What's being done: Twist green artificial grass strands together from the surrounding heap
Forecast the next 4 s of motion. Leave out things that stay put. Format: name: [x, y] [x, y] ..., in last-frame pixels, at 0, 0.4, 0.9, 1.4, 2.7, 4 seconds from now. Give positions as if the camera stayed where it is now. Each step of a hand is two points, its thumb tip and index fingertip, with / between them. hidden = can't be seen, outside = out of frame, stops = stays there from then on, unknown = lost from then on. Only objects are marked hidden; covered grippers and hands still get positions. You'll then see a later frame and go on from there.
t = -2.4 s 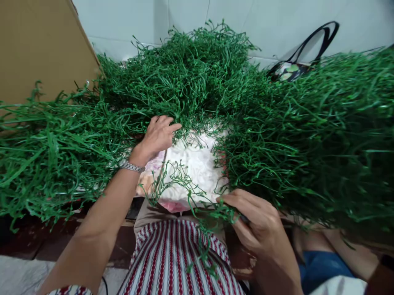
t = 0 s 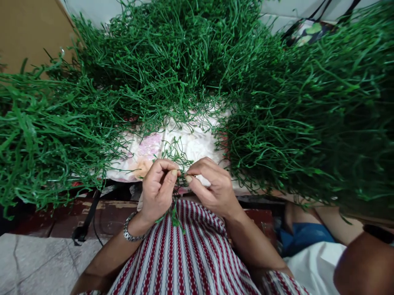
left hand: [176, 169]/[177, 170] [181, 176]/[184, 176] [171, 171]/[173, 173] [180, 169]/[180, 168] [171, 182]/[184, 179] [176, 181]/[180, 184]
right hand: [189, 175]/[187, 176] [189, 176]/[187, 178] [191, 177]/[186, 176] [195, 172]/[190, 164] [195, 177]/[188, 174] [186, 180]/[184, 181]

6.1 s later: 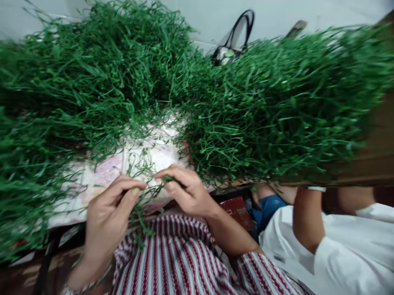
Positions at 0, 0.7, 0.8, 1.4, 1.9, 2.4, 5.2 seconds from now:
bunch of green grass strands: [154, 184] [147, 194] [146, 196] [145, 196] [146, 197] [148, 199] [142, 178]
left hand: [138, 193]/[146, 186] [141, 205]/[139, 186] [143, 207]/[143, 193] [138, 200]/[143, 199] [133, 205]/[140, 201] [139, 204]/[143, 205] [143, 176]/[142, 179]
right hand: [164, 187]/[154, 182] [152, 195]/[150, 194] [152, 197]/[150, 197] [146, 202]/[139, 192] [147, 200]/[150, 204] [151, 201]/[142, 198] [174, 195]/[166, 186]

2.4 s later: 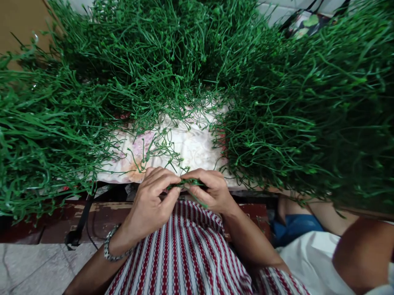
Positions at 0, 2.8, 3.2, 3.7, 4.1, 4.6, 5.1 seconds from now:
bunch of green grass strands: [186, 183] [184, 160] [188, 167] [187, 170] [187, 174] [179, 180] [172, 182]
left hand: [176, 185]/[180, 187] [187, 159]/[184, 161] [188, 168]/[190, 161] [185, 175]/[187, 169] [184, 180]/[186, 176] [181, 173]/[183, 172] [170, 161]/[170, 171]
right hand: [188, 186]/[180, 180] [224, 187]/[218, 175] [187, 180]/[187, 177] [191, 175]/[194, 165] [190, 176]/[189, 172] [177, 188]/[183, 182] [178, 187]/[178, 191]

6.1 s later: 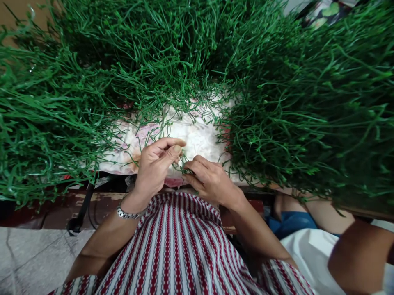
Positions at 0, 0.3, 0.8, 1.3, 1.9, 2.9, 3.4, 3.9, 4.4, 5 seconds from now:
bunch of green grass strands: [183, 166] [189, 169] [187, 171] [184, 167] [186, 170] [189, 175] [189, 184] [187, 187] [183, 194] [187, 185]
left hand: [183, 144]/[184, 144] [185, 174]/[193, 167] [185, 174]/[185, 170] [179, 169]/[180, 172] [184, 170]/[181, 178] [188, 178]/[177, 186] [183, 193]/[176, 200] [189, 190]/[176, 196] [180, 195]/[177, 200] [183, 184]/[170, 190]
right hand: [185, 175]/[185, 170] [191, 173]/[191, 172] [188, 176]/[187, 172] [184, 174]/[184, 169] [184, 177]/[188, 181] [186, 185]/[191, 188] [196, 194]/[200, 201] [186, 200]/[195, 197] [192, 195]/[197, 202] [191, 191]/[187, 188]

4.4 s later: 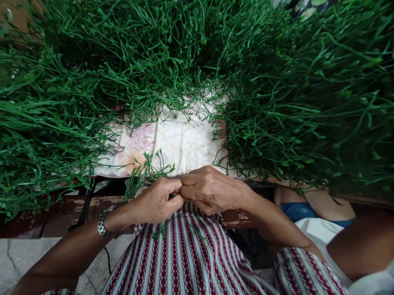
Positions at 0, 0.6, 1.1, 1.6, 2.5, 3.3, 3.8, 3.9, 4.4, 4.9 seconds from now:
bunch of green grass strands: [181, 193] [183, 184] [183, 200] [156, 202] [178, 172] [179, 175] [177, 184] [177, 185] [178, 182] [213, 219]
left hand: [178, 194]/[175, 200] [180, 183]/[167, 190] [176, 207]/[162, 215] [163, 202]/[157, 217] [177, 171]/[174, 179] [177, 169]/[173, 177] [177, 165]/[168, 173] [178, 167]/[169, 173] [181, 175]/[172, 184] [169, 169]/[160, 179]
right hand: [190, 194]/[195, 200] [187, 189]/[184, 187] [197, 205]/[200, 213] [217, 191]/[216, 203] [171, 186]/[171, 176] [175, 179]/[180, 186] [177, 189]/[176, 190] [176, 191]/[177, 193] [179, 197]/[182, 199] [195, 217]/[200, 217]

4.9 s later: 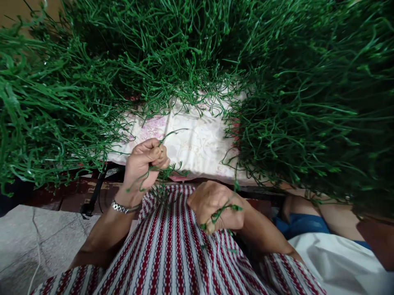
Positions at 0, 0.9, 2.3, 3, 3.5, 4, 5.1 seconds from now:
bunch of green grass strands: [219, 214] [195, 163] [182, 143] [175, 150] [176, 156] [181, 155] [179, 167]
left hand: [179, 160]/[169, 170] [193, 160]/[190, 168] [188, 145]/[178, 152] [174, 131]/[170, 140] [153, 116]/[158, 128] [178, 149]/[181, 146] [175, 169]/[183, 168]
right hand: [200, 210]/[205, 211] [183, 175]/[192, 167] unknown

